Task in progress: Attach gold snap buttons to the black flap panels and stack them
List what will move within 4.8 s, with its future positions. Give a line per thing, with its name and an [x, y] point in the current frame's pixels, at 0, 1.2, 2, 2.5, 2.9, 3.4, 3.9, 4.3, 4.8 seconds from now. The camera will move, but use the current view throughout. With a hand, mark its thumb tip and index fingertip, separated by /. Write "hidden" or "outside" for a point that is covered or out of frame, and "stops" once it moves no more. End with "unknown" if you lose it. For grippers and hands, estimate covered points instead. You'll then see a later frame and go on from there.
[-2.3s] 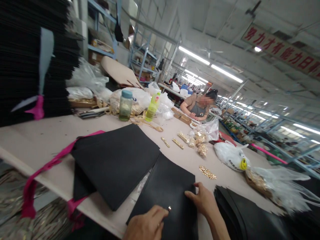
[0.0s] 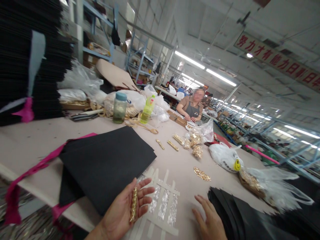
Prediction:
strip of gold snap buttons: [134, 205] [143, 203] hidden hidden hidden hidden [165, 154] stops
left hand: [140, 182]/[149, 181] [152, 203]/[149, 178] [148, 206]/[149, 178] [149, 201]/[159, 175] [163, 192]/[169, 171] [172, 153]/[172, 151] [158, 145]/[164, 145] stops
right hand: [196, 209]/[195, 199] [180, 208]/[178, 201] [150, 210]/[142, 210] [159, 205]/[155, 205] unknown

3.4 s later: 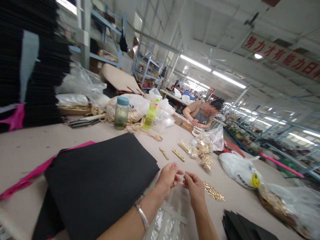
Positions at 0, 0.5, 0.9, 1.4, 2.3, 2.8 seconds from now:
left hand: [178, 167]/[178, 164] [162, 155]/[168, 156] stops

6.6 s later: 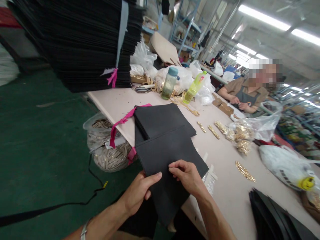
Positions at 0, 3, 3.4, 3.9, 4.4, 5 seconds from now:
black flap panel: [171, 170] [203, 167] [201, 164] [203, 164] [197, 160] [202, 164]
left hand: [162, 174]/[163, 173] [197, 198]/[202, 180] [200, 199]/[201, 184] [200, 199]/[202, 185] [193, 189]/[200, 182] [192, 185]/[200, 182]
right hand: [171, 168]/[169, 168] [239, 172]/[233, 167] [209, 176]/[208, 173] [204, 175]/[201, 171] [202, 175]/[202, 169] [219, 179]/[225, 171]

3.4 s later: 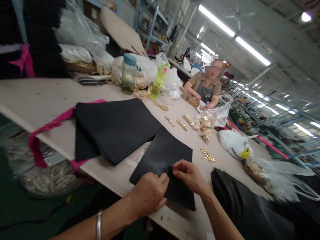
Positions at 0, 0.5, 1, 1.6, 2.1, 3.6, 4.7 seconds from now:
black flap panel: [165, 163] [167, 164] [158, 163] [159, 162] [245, 211] [248, 223] [248, 223]
black flap panel: [119, 127] [119, 127] [119, 127] [119, 127] [119, 127] [119, 127] [121, 135]
gold snap button: hidden hidden hidden [174, 170] [258, 222] outside hidden
left hand: [166, 200]/[167, 183] [166, 199]/[168, 183] [160, 191]/[168, 180] [159, 186]/[167, 180] unknown
right hand: [174, 173]/[174, 169] [170, 172]/[168, 170] [169, 173]/[169, 167] [185, 171]/[191, 162] [287, 221]/[282, 202] [219, 218]/[214, 206] [121, 134]/[118, 137]

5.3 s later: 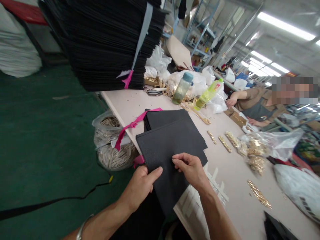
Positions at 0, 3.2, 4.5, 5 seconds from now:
black flap panel: [171, 159] [201, 197] [215, 197] [213, 195]
gold snap button: [173, 159] [218, 204] hidden hidden
left hand: [165, 167]/[164, 176] [201, 200]/[187, 224] [197, 212]/[216, 205] [201, 222]/[216, 209]
right hand: [173, 159]/[172, 159] [219, 204]/[216, 205] unknown

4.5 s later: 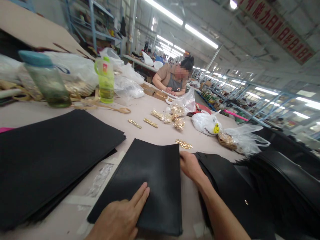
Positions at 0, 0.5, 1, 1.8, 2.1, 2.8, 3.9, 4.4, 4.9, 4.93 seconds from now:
black flap panel: [145, 185] [142, 184] [143, 183] [142, 188] [140, 185] [141, 181] [222, 181] [233, 205] stops
gold snap button: hidden hidden [139, 194] [138, 201] hidden hidden [212, 183] [218, 209] outside outside
left hand: [122, 225]/[148, 191] [131, 230]/[149, 195] [144, 221]/[152, 198] [152, 235]/[153, 203] [152, 235]/[153, 203] [154, 235]/[153, 204] [146, 226]/[147, 201] [129, 225]/[141, 189] outside/[111, 220] outside/[110, 223]

